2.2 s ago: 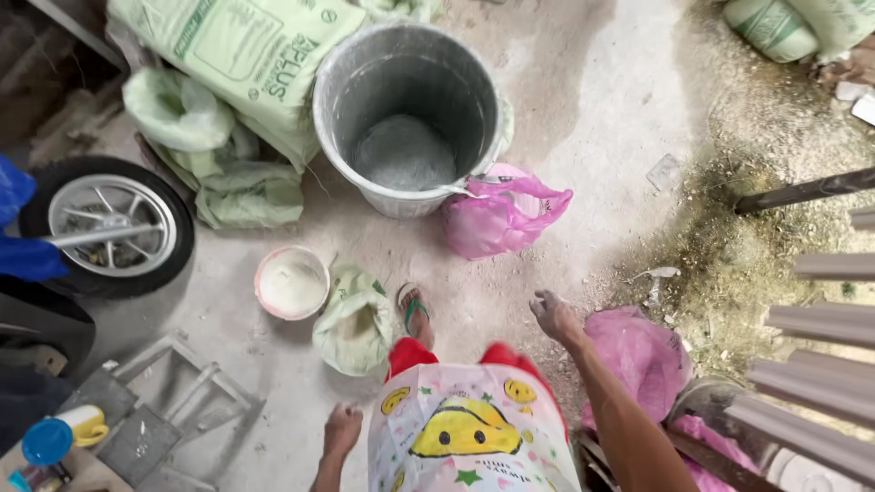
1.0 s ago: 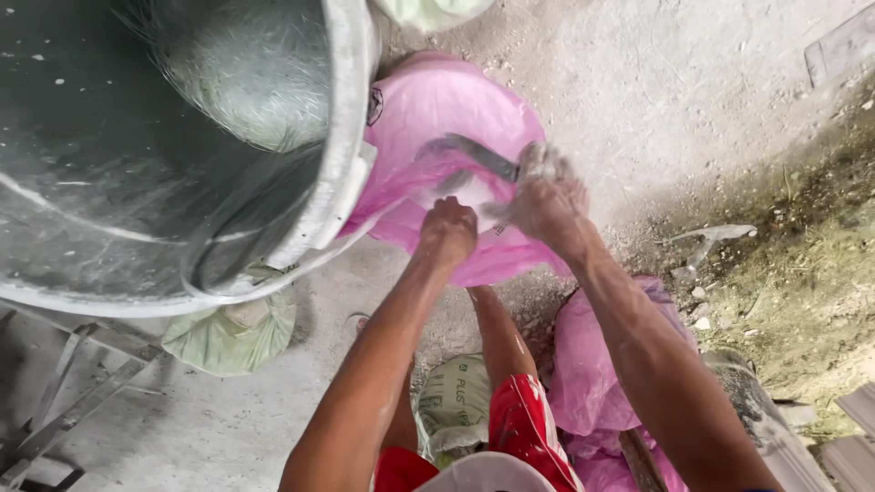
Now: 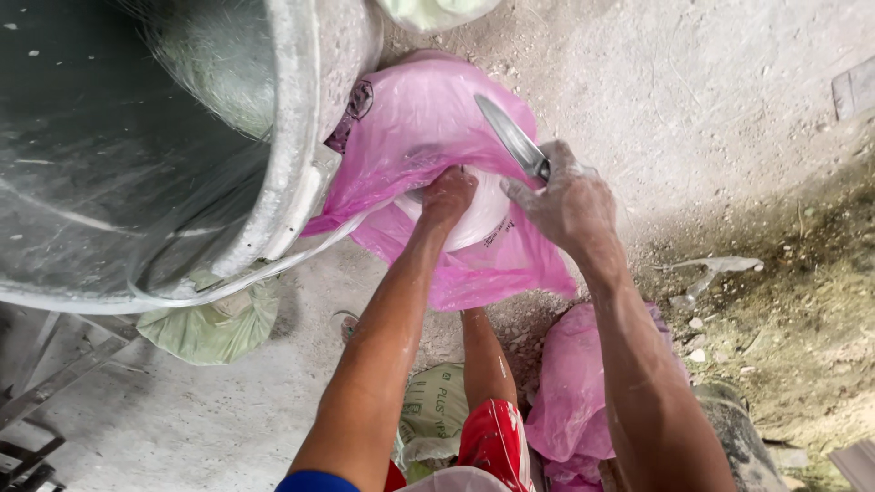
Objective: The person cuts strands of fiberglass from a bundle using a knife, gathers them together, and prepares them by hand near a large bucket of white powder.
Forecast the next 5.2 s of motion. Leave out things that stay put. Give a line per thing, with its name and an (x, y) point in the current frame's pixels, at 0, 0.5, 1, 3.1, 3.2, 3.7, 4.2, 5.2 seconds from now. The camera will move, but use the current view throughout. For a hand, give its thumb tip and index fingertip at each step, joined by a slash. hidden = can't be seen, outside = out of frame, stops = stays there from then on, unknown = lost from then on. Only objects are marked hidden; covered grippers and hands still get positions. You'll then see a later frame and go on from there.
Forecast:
steel knife with dark handle: (517, 141) (594, 280) (580, 380) (236, 331) (251, 338) (187, 452) (190, 460) (195, 476)
bundle of white fiberglass strands: hidden hidden hidden outside outside (285, 466) (293, 348) outside
pink plastic bag holding a fiberglass roll: (444, 178) (450, 180) (443, 181) (399, 235) stops
left hand: (440, 173)/(441, 175) (438, 181)/(451, 174) (453, 194)/(446, 201) outside outside outside (304, 447)/(249, 367) outside
right hand: (512, 192)/(537, 176) (591, 309)/(598, 327) (579, 399)/(591, 391) (329, 290)/(322, 296) (348, 296)/(348, 298) (337, 435)/(326, 364) (330, 322)/(342, 316) (285, 424)/(312, 382)

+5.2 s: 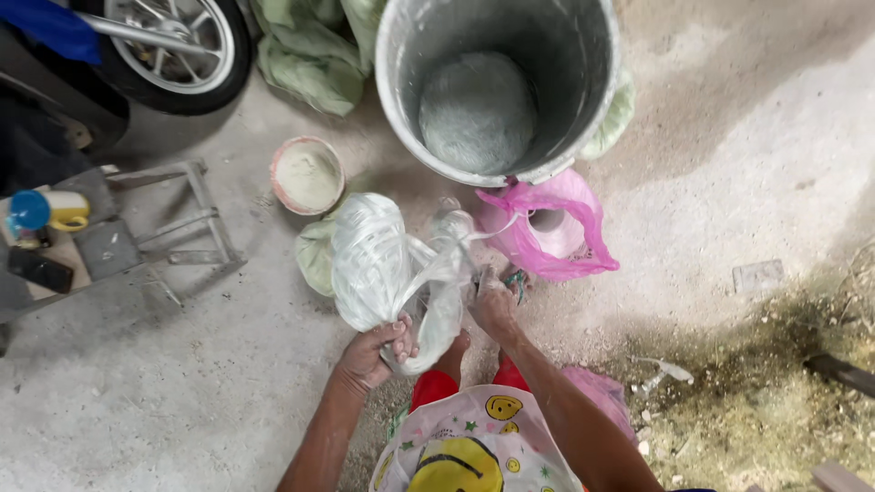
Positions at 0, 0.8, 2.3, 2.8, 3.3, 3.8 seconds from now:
steel knife with dark handle: (468, 262) (401, 361) (638, 173) (636, 248) (573, 272) (333, 380)
bundle of white fiberglass strands: (387, 273) (361, 246) (354, 324) (304, 291) (233, 315) (254, 358)
left hand: (405, 331)/(403, 350) (427, 314)/(436, 289) (387, 365)/(394, 355) (332, 355)/(324, 364) (290, 368)/(296, 376) (275, 358)/(281, 387)
right hand: (467, 288)/(485, 275) (416, 411)/(412, 351) (617, 175)/(615, 185) (614, 259)/(619, 277) (558, 297)/(563, 304) (314, 436)/(329, 376)

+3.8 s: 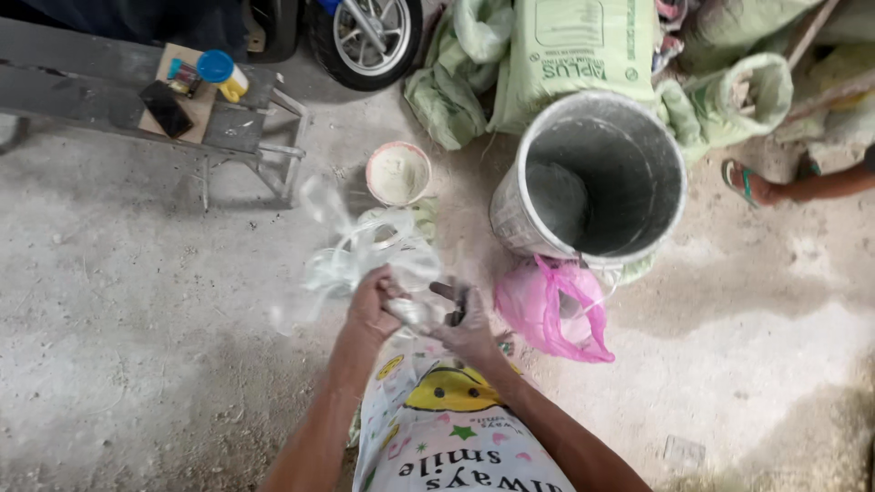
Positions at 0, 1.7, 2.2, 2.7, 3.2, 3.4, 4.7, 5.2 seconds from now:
steel knife with dark handle: (457, 301) (533, 263) (564, 158) (534, 182) (493, 214) (496, 201) (519, 104) (526, 221)
bundle of white fiberglass strands: (376, 262) (383, 287) (429, 298) (458, 286) (425, 289) (435, 296) (417, 295) (418, 258)
left hand: (389, 272)/(382, 295) (323, 373)/(359, 342) (419, 345)/(415, 339) (442, 317)/(443, 328) (416, 323)/(419, 332) (425, 326)/(428, 334) (392, 349)/(402, 343) (421, 312)/(431, 325)
right hand: (421, 332)/(450, 298) (550, 291)/(550, 272) (575, 179)/(574, 189) (515, 246)/(507, 234) (507, 227)/(508, 211) (455, 266)/(465, 261) (539, 133)/(542, 132) (555, 239)/(558, 213)

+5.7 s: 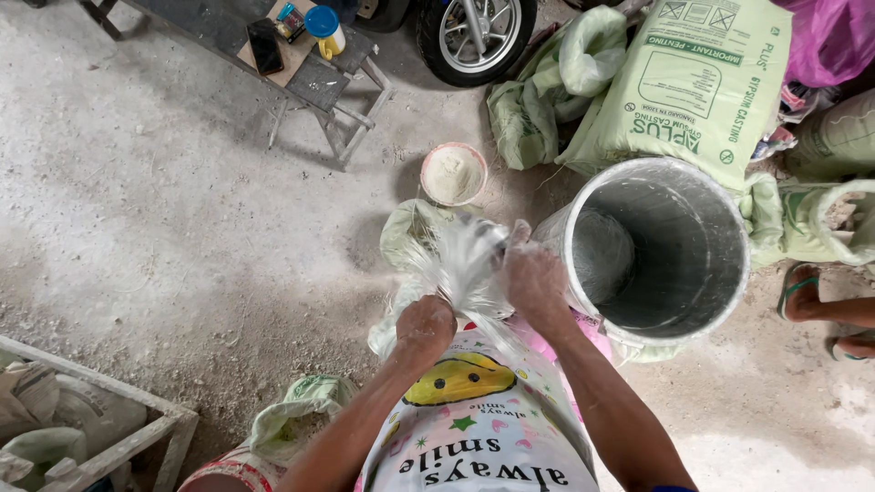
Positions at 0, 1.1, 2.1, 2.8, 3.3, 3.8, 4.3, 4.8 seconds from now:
steel knife with dark handle: (498, 242) (538, 268) (646, 220) (608, 190) (538, 284) (499, 282) (542, 275) (633, 217)
bundle of white fiberglass strands: (458, 271) (483, 275) (471, 298) (457, 305) (415, 266) (450, 278) (473, 265) (428, 261)
left hand: (448, 325)/(442, 329) (457, 325)/(449, 309) (438, 345)/(433, 342) (418, 341)/(417, 346) (424, 311)/(428, 323) (463, 334)/(456, 348) (483, 313)/(472, 324) (435, 321)/(440, 332)
right hand: (502, 253)/(517, 248) (525, 285)/(547, 282) (640, 263)/(646, 258) (598, 217)/(602, 221) (544, 320)/(560, 296) (481, 305)/(513, 287) (527, 283)/(549, 264) (636, 256)/(660, 244)

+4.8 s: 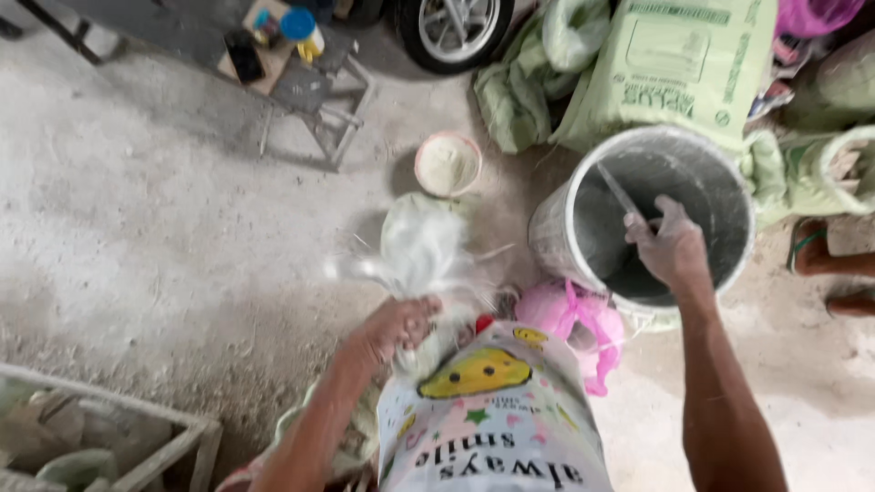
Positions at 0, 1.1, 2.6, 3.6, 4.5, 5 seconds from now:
steel knife with dark handle: (622, 195) (449, 272) hidden (479, 222) (538, 269) (546, 203)
bundle of white fiberglass strands: (421, 260) (405, 245) (418, 265) (420, 268) (375, 218) (478, 157)
left hand: (435, 319)/(441, 329) (436, 290)/(433, 302) (439, 326)/(436, 325) (429, 312)/(432, 327) (423, 240)/(435, 251) (483, 246)/(481, 237)
right hand: (629, 234)/(651, 220) (462, 300)/(482, 286) (461, 333)/(477, 333) (481, 241)/(493, 251) (507, 289)/(523, 277) (474, 259)/(529, 220)

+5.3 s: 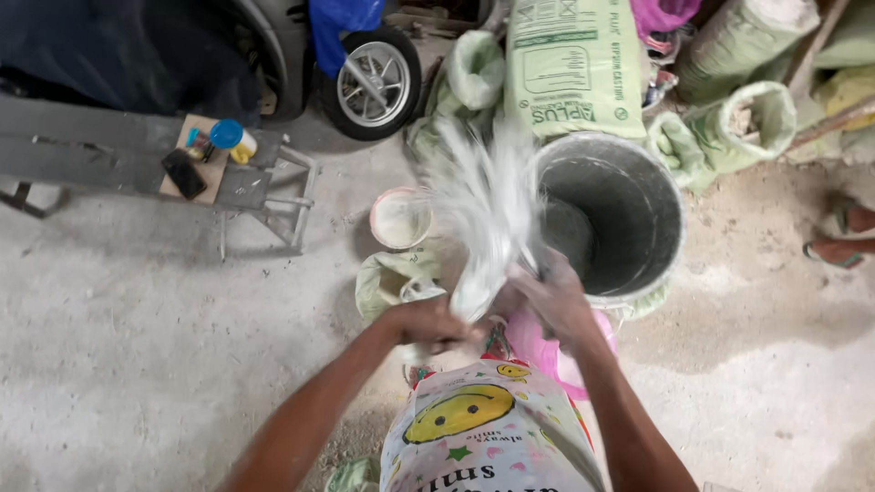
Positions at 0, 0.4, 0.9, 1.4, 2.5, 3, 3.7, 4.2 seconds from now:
steel knife with dark handle: (530, 260) (639, 365) (645, 374) (647, 354) (678, 360) (714, 234) hidden hidden
bundle of white fiberglass strands: (488, 232) (392, 283) (435, 274) (608, 206) (633, 181) (726, 153) (666, 251) (595, 260)
left hand: (469, 346)/(467, 347) (390, 322)/(373, 329) (421, 312)/(407, 300) (548, 267)/(541, 267) (610, 168)/(585, 160) (679, 158)/(661, 155) (582, 286)/(594, 270) (641, 238)/(617, 220)
right hand: (514, 275)/(533, 271) (619, 379)/(636, 392) (633, 384)/(644, 398) (633, 368)/(643, 382) (667, 373)/(662, 374) (727, 260)/(681, 200) (589, 213)/(582, 245) (626, 205)/(636, 153)

